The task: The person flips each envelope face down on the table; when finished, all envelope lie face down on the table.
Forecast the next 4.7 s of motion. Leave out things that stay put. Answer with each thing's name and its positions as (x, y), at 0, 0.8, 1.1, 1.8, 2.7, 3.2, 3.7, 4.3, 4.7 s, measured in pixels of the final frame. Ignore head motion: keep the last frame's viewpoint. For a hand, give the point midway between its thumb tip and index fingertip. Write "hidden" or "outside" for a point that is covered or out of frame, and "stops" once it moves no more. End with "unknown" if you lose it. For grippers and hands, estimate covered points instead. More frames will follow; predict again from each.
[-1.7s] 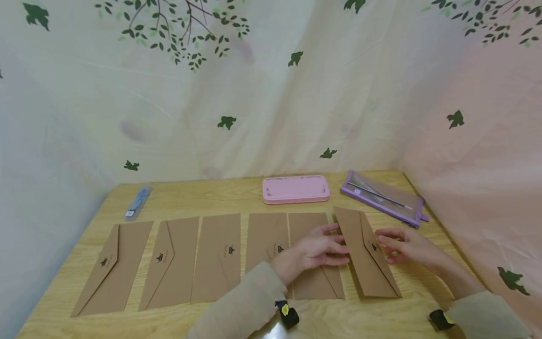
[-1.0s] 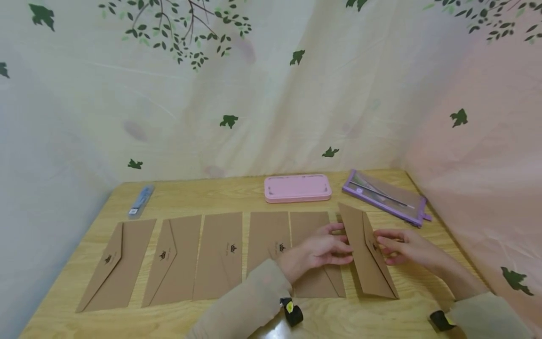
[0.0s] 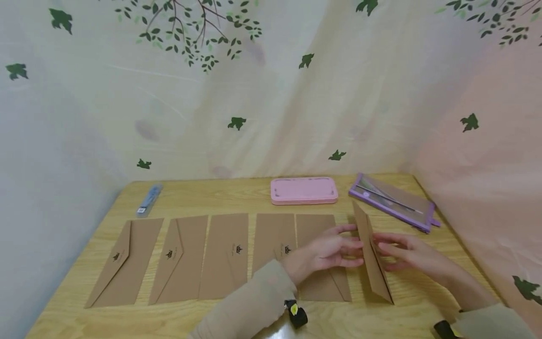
brown kraft envelope: (373, 251) (372, 251) (373, 250) (374, 245) (380, 242) (381, 244) (376, 252) stops
left hand: (362, 235) (366, 236) (368, 240) (368, 240) (359, 240) (358, 240) (354, 242) stops
right hand: (378, 240) (376, 234) (378, 233) (380, 228) (393, 228) (398, 233) (395, 246) stops

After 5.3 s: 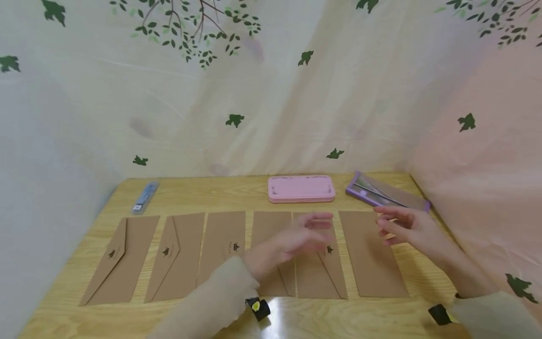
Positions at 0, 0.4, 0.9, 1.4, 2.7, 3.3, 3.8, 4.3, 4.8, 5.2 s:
left hand: (333, 227) (307, 221) (304, 232) (303, 234) (297, 234) stops
right hand: (377, 218) (350, 223) (339, 235) stops

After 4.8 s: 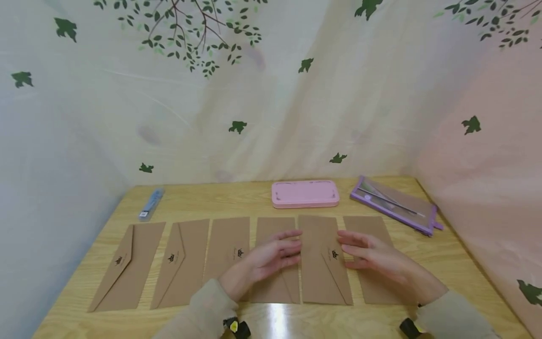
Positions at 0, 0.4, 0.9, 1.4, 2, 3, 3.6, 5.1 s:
left hand: (301, 239) (300, 239) (305, 241) (305, 241) (306, 238) (314, 235) (319, 235) (315, 238)

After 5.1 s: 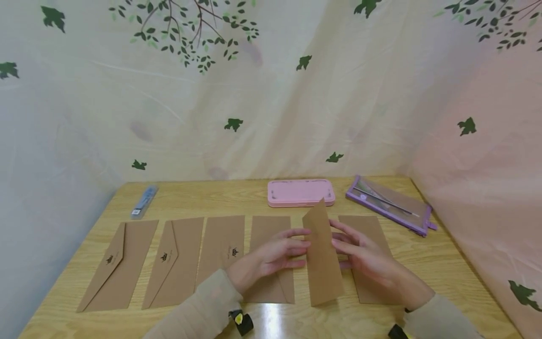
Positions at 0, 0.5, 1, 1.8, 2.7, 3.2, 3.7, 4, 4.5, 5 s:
left hand: (311, 238) (308, 238) (305, 237) (302, 236) (300, 238) (301, 238) (298, 235) (299, 232) (287, 224) (268, 221)
right hand: (331, 231) (335, 231) (338, 232) (341, 237) (340, 240) (341, 239) (339, 236) (334, 231) (323, 223) (312, 221)

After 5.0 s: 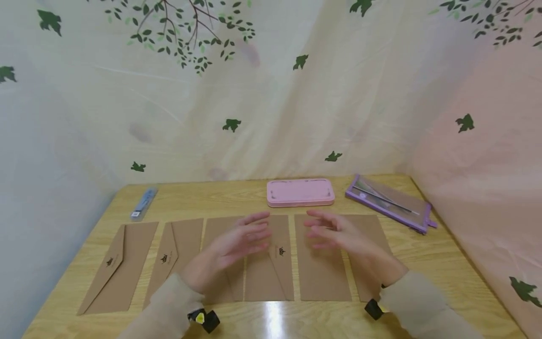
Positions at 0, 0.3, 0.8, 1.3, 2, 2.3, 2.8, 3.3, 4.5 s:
left hand: (267, 221) (254, 221) (246, 225) (247, 229) (246, 233) stops
right hand: (311, 220) (303, 223) (297, 227) (293, 231) stops

